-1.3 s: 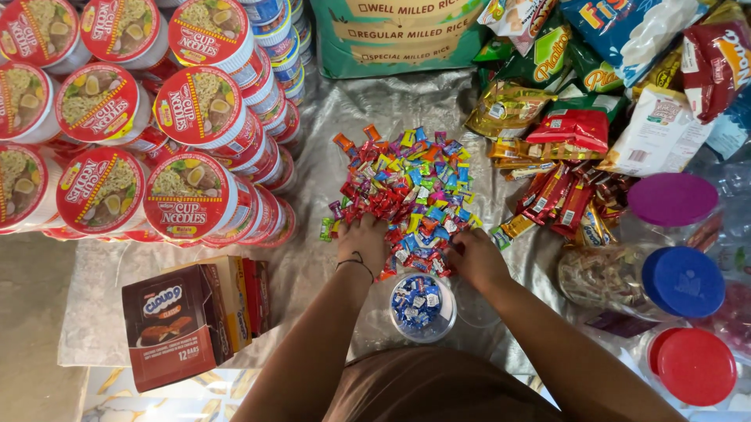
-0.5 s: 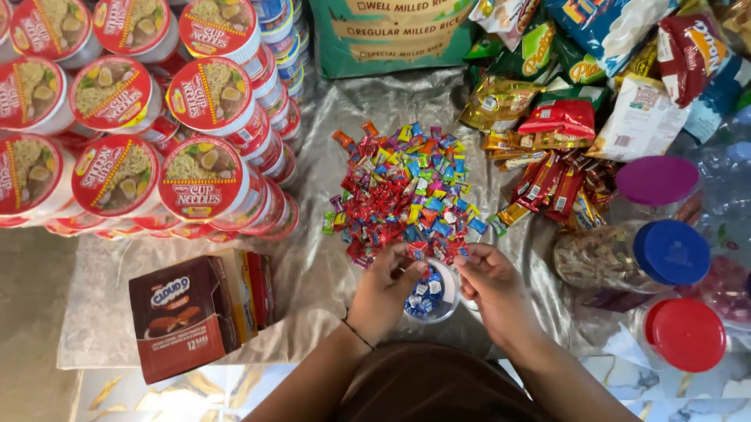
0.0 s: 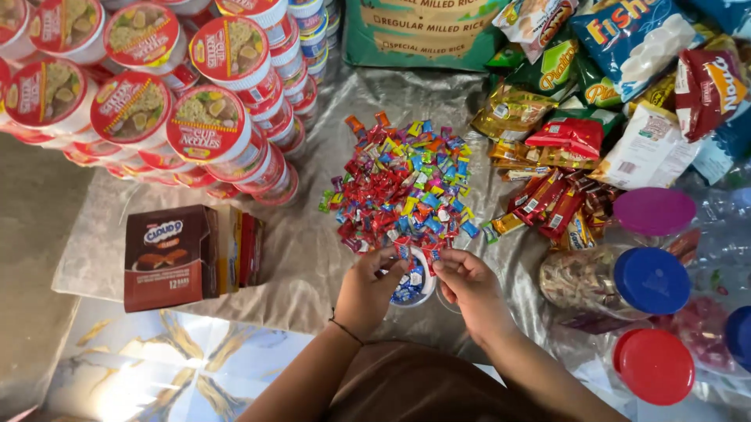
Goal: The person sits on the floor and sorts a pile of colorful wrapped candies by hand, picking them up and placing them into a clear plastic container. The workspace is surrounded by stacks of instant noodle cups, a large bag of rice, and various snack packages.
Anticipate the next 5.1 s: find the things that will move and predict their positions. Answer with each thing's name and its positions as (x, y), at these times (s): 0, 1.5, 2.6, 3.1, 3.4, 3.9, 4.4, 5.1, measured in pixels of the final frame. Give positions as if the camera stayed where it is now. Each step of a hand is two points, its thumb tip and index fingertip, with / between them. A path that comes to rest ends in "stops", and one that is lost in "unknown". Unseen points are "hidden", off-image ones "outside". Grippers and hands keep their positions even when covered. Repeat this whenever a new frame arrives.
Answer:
red wrapped candy: (402, 250) (385, 254) hidden (400, 280) (400, 280) hidden hidden hidden
red wrapped candy: (433, 254) (415, 275) stops
left hand: (405, 265)/(403, 255) (376, 268)/(374, 263) (409, 298)/(410, 289) (368, 243)/(371, 232) (374, 209)/(374, 199) (390, 191)/(386, 178) (388, 194)/(385, 185) (401, 253)/(400, 248)
right hand: (439, 266)/(437, 256) (438, 254)/(430, 253) (479, 264)/(473, 266) (462, 256)/(455, 258) (444, 220)/(439, 216) (409, 206)/(406, 196) (402, 208)/(402, 195) (452, 253)/(447, 258)

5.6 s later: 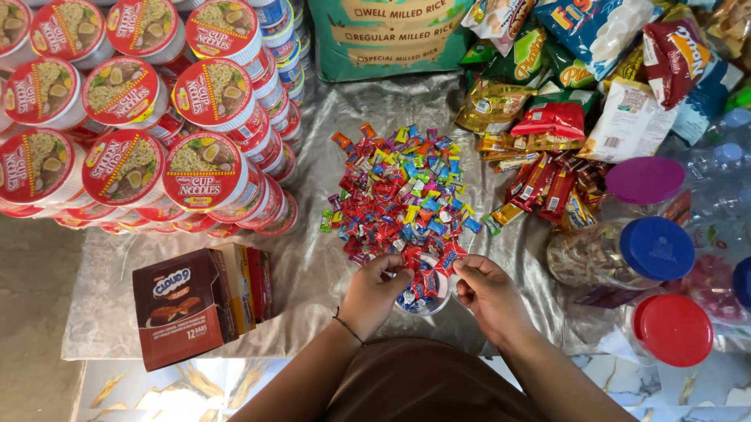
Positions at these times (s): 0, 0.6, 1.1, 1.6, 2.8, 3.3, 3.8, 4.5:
red wrapped candy: (449, 258) (429, 279) (430, 280) (430, 280) (430, 280) hidden hidden hidden
left hand: (410, 273)/(406, 268) (404, 273)/(399, 271) (395, 275)/(389, 270) (404, 277)/(399, 270) (386, 206)/(393, 194) (382, 195)/(382, 182) (375, 208)/(369, 198) (379, 221)/(369, 209)
right hand: (460, 267)/(459, 268) (435, 274)/(440, 265) (454, 253)/(448, 248) (476, 257)/(470, 254) (428, 200)/(432, 188) (408, 192)/(404, 173) (403, 191)/(398, 173) (402, 190)/(410, 188)

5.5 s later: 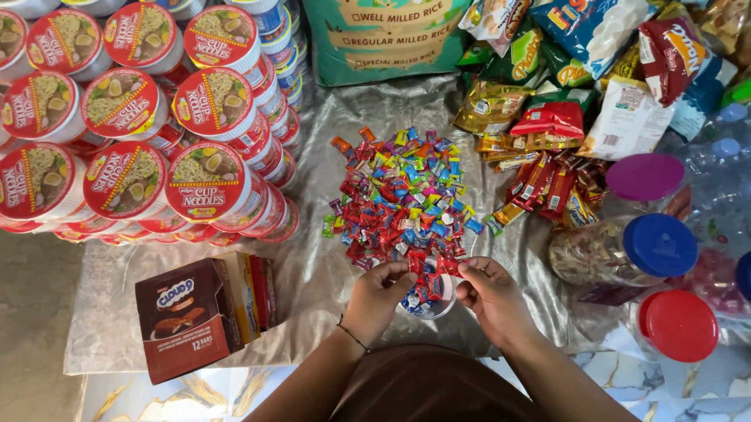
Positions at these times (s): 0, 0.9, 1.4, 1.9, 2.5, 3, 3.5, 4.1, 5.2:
red wrapped candy: (415, 264) (406, 260) (413, 262) (422, 283) hidden hidden hidden hidden hidden
red wrapped candy: (448, 266) (428, 288) (428, 288) hidden hidden hidden hidden hidden hidden
left hand: (412, 277)/(411, 271) (403, 274)/(404, 269) (409, 276)/(408, 270) (428, 287)/(423, 279) (388, 245)/(395, 235) (369, 225)/(370, 208) (368, 229)/(368, 217) (374, 239)/(363, 236) (373, 254)/(365, 245)
right hand: (467, 266)/(467, 267) (461, 255)/(455, 254) (488, 252)/(480, 252) (495, 254)/(486, 255) (479, 241)/(474, 243) (394, 201)/(393, 196) (388, 197)/(392, 188) (388, 198)/(392, 189) (397, 196)/(403, 189)

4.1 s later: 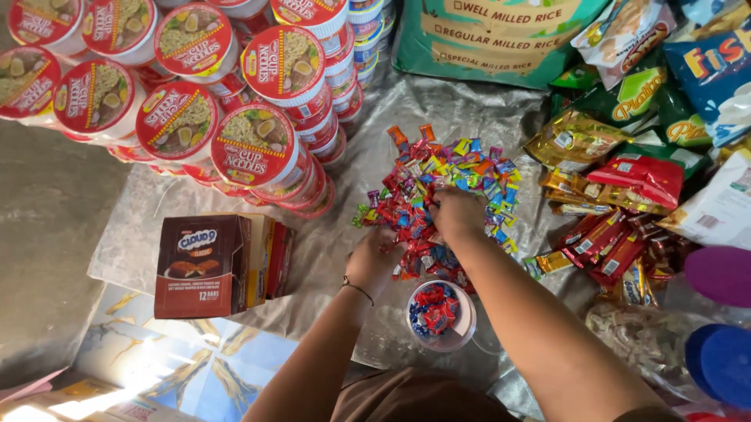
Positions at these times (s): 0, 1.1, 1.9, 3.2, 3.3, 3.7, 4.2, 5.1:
red wrapped candy: (391, 245) (396, 257) (419, 281) (422, 273) (423, 271) (422, 271) hidden hidden
red wrapped candy: hidden (447, 208) (461, 283) (452, 296) (449, 301) (449, 301) hidden hidden
left hand: (405, 247)/(394, 240) (401, 267)/(395, 254) (412, 297)/(409, 284) (415, 288)/(412, 281) (415, 288)/(412, 280) (415, 288)/(412, 278) (434, 308)/(431, 298) (407, 262)/(409, 250)
right hand: (431, 207)/(438, 198) (442, 210)/(450, 205) (472, 295)/(466, 286) (464, 295)/(467, 288) (463, 298)/(466, 292) (474, 292)/(472, 282) (516, 282)/(510, 281) (510, 290)/(505, 286)

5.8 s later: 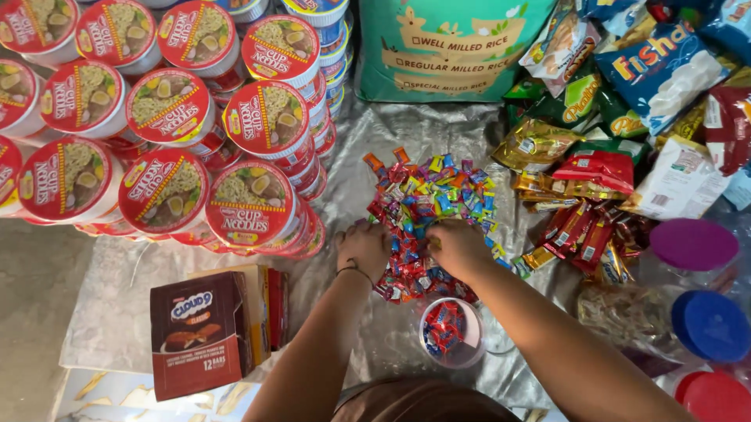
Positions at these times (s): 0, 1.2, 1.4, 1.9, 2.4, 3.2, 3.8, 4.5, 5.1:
red wrapped candy: hidden (429, 314) (434, 321) (436, 324) (425, 317) (429, 323) (436, 351) hidden hidden
red wrapped candy: (431, 241) (469, 310) (472, 318) (481, 325) (450, 346) (450, 346) hidden hidden hidden
left hand: (387, 239)/(385, 235) (421, 324)/(416, 315) (429, 333)/(421, 326) (432, 337)/(426, 331) (421, 330)/(416, 323) (422, 333)/(419, 328) (431, 353)/(433, 347) (422, 328)/(430, 321) (411, 284)/(406, 266)
right hand: (430, 246)/(428, 236) (477, 319)/(472, 309) (476, 327)/(472, 318) (486, 334)/(483, 328) (479, 336)/(478, 325) (508, 325)/(504, 330) (510, 327)/(503, 328) (507, 322)/(500, 324) (452, 305)/(449, 291)

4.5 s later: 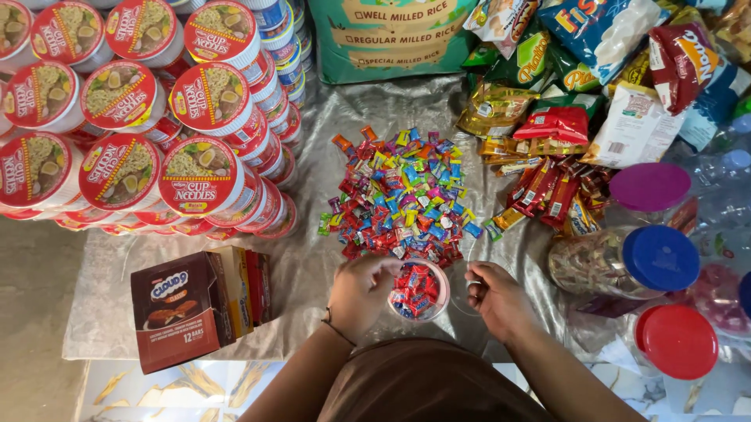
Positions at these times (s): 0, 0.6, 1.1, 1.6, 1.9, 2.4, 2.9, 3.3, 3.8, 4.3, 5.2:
red wrapped candy: hidden hidden (384, 234) (408, 242) (409, 247) (405, 259) (398, 258) (402, 262) (410, 260) (407, 281) hidden
red and white wrapped candy: hidden hidden (428, 230) (426, 245) (434, 252) (433, 264) (420, 280) (420, 280) hidden hidden hidden
left hand: (390, 269)/(398, 263) (390, 243)/(384, 228) (396, 233)/(384, 225) (401, 254)/(401, 242) (402, 260)/(399, 254) (399, 265)/(396, 261) (391, 271)/(390, 266) (395, 275)/(393, 269) (402, 276)/(399, 270) (411, 281)/(414, 274) (420, 240)/(438, 240)
right hand: (482, 263)/(477, 267) (432, 258)/(429, 247) (425, 239)/(430, 239) (439, 253)/(435, 244) (446, 261)/(443, 255) (444, 270)/(444, 267) (438, 276)/(436, 270) (462, 263)/(457, 256) (478, 256)/(475, 253) (484, 256)/(481, 252) (461, 250)/(463, 246)

